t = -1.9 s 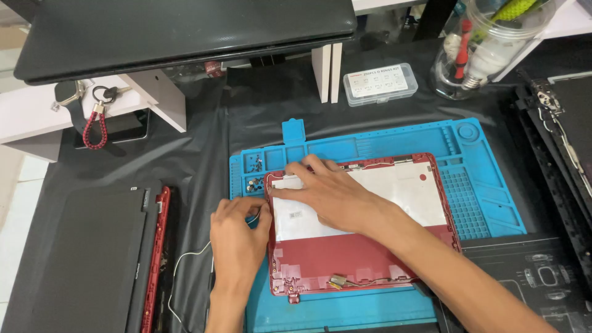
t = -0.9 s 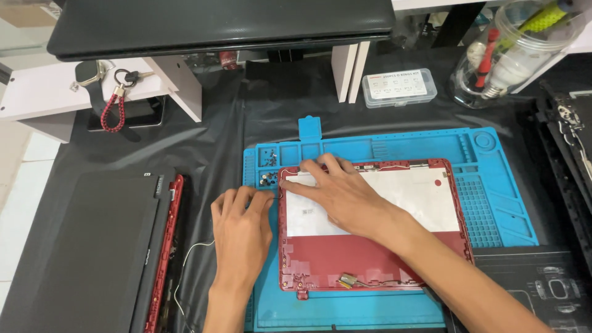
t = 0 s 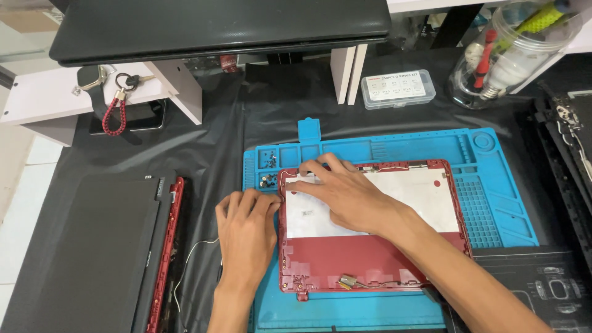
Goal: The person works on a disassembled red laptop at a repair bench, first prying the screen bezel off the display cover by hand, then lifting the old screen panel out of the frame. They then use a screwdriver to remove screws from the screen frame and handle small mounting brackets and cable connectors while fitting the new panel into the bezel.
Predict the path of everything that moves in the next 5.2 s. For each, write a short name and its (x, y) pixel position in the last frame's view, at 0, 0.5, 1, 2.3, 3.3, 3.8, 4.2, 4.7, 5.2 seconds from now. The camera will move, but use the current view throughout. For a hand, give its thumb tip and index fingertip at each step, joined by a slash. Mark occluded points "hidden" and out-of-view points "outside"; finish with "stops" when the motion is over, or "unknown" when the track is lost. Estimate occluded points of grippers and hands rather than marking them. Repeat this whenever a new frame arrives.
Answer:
thin white antenna cable: (212, 241) (214, 240) (211, 242) (205, 240) (205, 237) (211, 236) (219, 251) (206, 255) (280, 225)
left hand: (273, 207)/(276, 202) (270, 218)/(279, 203) (270, 215)/(275, 207) (267, 216)/(272, 210) (270, 212)/(270, 209) (275, 220)/(279, 218) (279, 227)/(285, 218) (274, 234)/(281, 229) (271, 231)/(271, 229)
right hand: (340, 203)/(292, 189) (347, 206)/(286, 195) (331, 212)/(286, 199) (332, 218)/(285, 197) (333, 222)/(283, 202) (340, 228)/(285, 201) (337, 224)/(287, 202) (338, 230)/(284, 202) (342, 234)/(286, 215)

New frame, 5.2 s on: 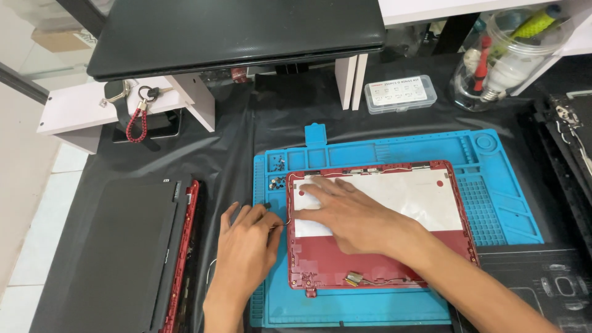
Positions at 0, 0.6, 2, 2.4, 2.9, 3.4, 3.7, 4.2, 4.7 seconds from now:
thin white antenna cable: (286, 222) (289, 222) (291, 225) (289, 231) (285, 230) (285, 229) (286, 233) stops
left hand: (277, 228)/(277, 227) (279, 231)/(284, 229) (280, 242)/(286, 240) (279, 238)/(282, 238) (273, 235)/(277, 233) (275, 234)/(276, 230) (270, 238)/(277, 238) (273, 243)/(280, 243) (271, 246)/(282, 242)
right hand: (345, 231)/(291, 213) (343, 233)/(296, 225) (342, 236)/(296, 220) (339, 237)/(294, 225) (337, 238)/(294, 226) (339, 240)/(294, 229) stops

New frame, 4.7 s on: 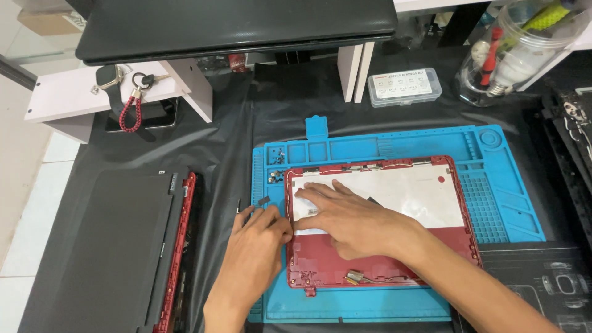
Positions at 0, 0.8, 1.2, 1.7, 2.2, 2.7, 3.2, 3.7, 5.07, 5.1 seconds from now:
thin white antenna cable: (291, 231) (289, 237) (288, 240) (282, 242) (290, 242) (290, 247) (285, 261) (287, 268) (286, 274) (286, 274)
left hand: (273, 242)/(284, 237) (275, 242)/(280, 242) (277, 243)/(281, 243) (273, 249)/(273, 246) (281, 257)/(284, 253) (277, 257)/(282, 254) (277, 278)/(278, 267) (277, 287)/(281, 276) (281, 283)/(280, 275) (280, 283)/(279, 275)
right hand: (344, 239)/(295, 228) (333, 240)/(297, 235) (334, 243)/(297, 237) (334, 247)/(302, 241) (334, 248)/(299, 244) (338, 257)/(295, 246) (312, 260)/(287, 251) (287, 254)/(292, 248) (290, 269)/(289, 243) (290, 268)/(289, 243)

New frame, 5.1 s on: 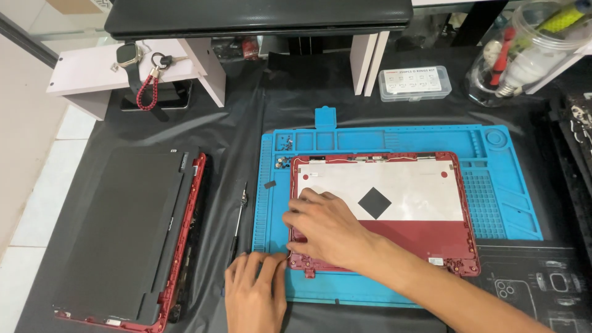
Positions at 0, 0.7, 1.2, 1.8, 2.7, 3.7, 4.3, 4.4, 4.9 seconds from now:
thin white antenna cable: (289, 255) (287, 256) (289, 256) (287, 257) (290, 256) (312, 267) (323, 254) (323, 253) (322, 248)
left hand: (282, 264)/(282, 256) (279, 263)/(279, 256) (274, 282)/(284, 257) (277, 266)/(277, 259) (282, 264)/(284, 256) (280, 260)/(296, 260) (299, 253)/(281, 272) (303, 253)/(282, 275) (315, 278)/(293, 279)
right hand: (292, 251)/(293, 227) (292, 251)/(293, 229) (293, 252)/(293, 228) (293, 253)/(292, 226) (294, 256)/(291, 224) (317, 275)/(310, 257) (329, 255)/(322, 250) (330, 254)/(323, 249) (321, 252)/(323, 248)

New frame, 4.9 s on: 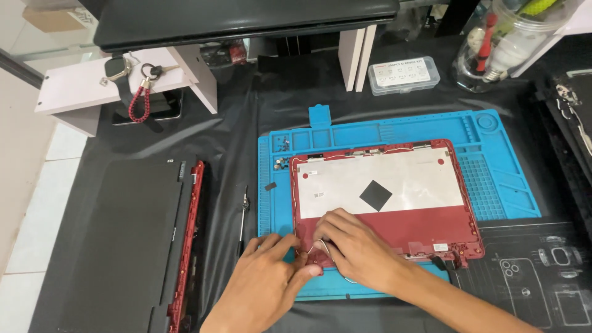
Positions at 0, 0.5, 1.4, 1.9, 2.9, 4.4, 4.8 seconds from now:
thin white antenna cable: (322, 243) (319, 244) (331, 259) (332, 259) (340, 257) (338, 256) (346, 258)
left hand: (317, 273)/(296, 276) (312, 284)/(299, 260) (317, 274)/(304, 255) (309, 270)/(306, 252) (291, 270)/(306, 250) (301, 276)/(309, 263) (297, 272)/(314, 252)
right hand: (321, 247)/(322, 243) (320, 246)/(318, 236) (325, 255)/(331, 251) (322, 255)/(331, 253) (323, 256)/(332, 254) (326, 248)/(331, 242) (328, 254)/(336, 248)

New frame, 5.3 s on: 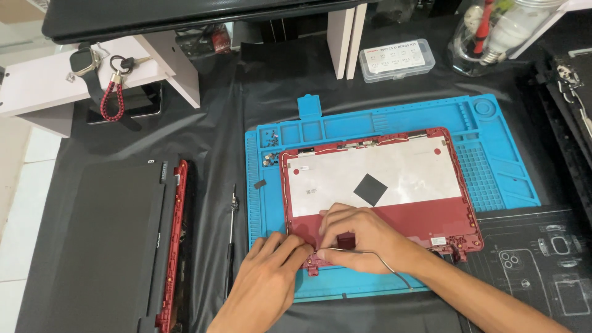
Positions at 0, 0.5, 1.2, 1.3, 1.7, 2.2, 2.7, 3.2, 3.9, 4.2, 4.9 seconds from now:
thin white antenna cable: (354, 252) (355, 261) (347, 268) (347, 268) (346, 268) (345, 269) (344, 270) (343, 267) (343, 267) (344, 266) (342, 272)
left hand: (289, 274)/(307, 250) (288, 270)/(309, 253) (291, 275)/(311, 267) (292, 274)/(311, 265) (290, 273)/(310, 266) (289, 274)/(309, 267) (291, 275)/(308, 268) (289, 280)/(313, 269) (285, 281)/(311, 273) (292, 288)/(321, 279) (290, 295)/(319, 279)
right hand: (324, 258)/(329, 254) (330, 272)/(328, 269) (331, 282)/(329, 277) (332, 281)/(328, 277) (332, 282)/(331, 277) (331, 285)/(329, 280) (332, 285)/(325, 281) (331, 280)/(339, 275) (332, 278)/(343, 273) (332, 278)/(343, 273) (353, 281)/(352, 274)

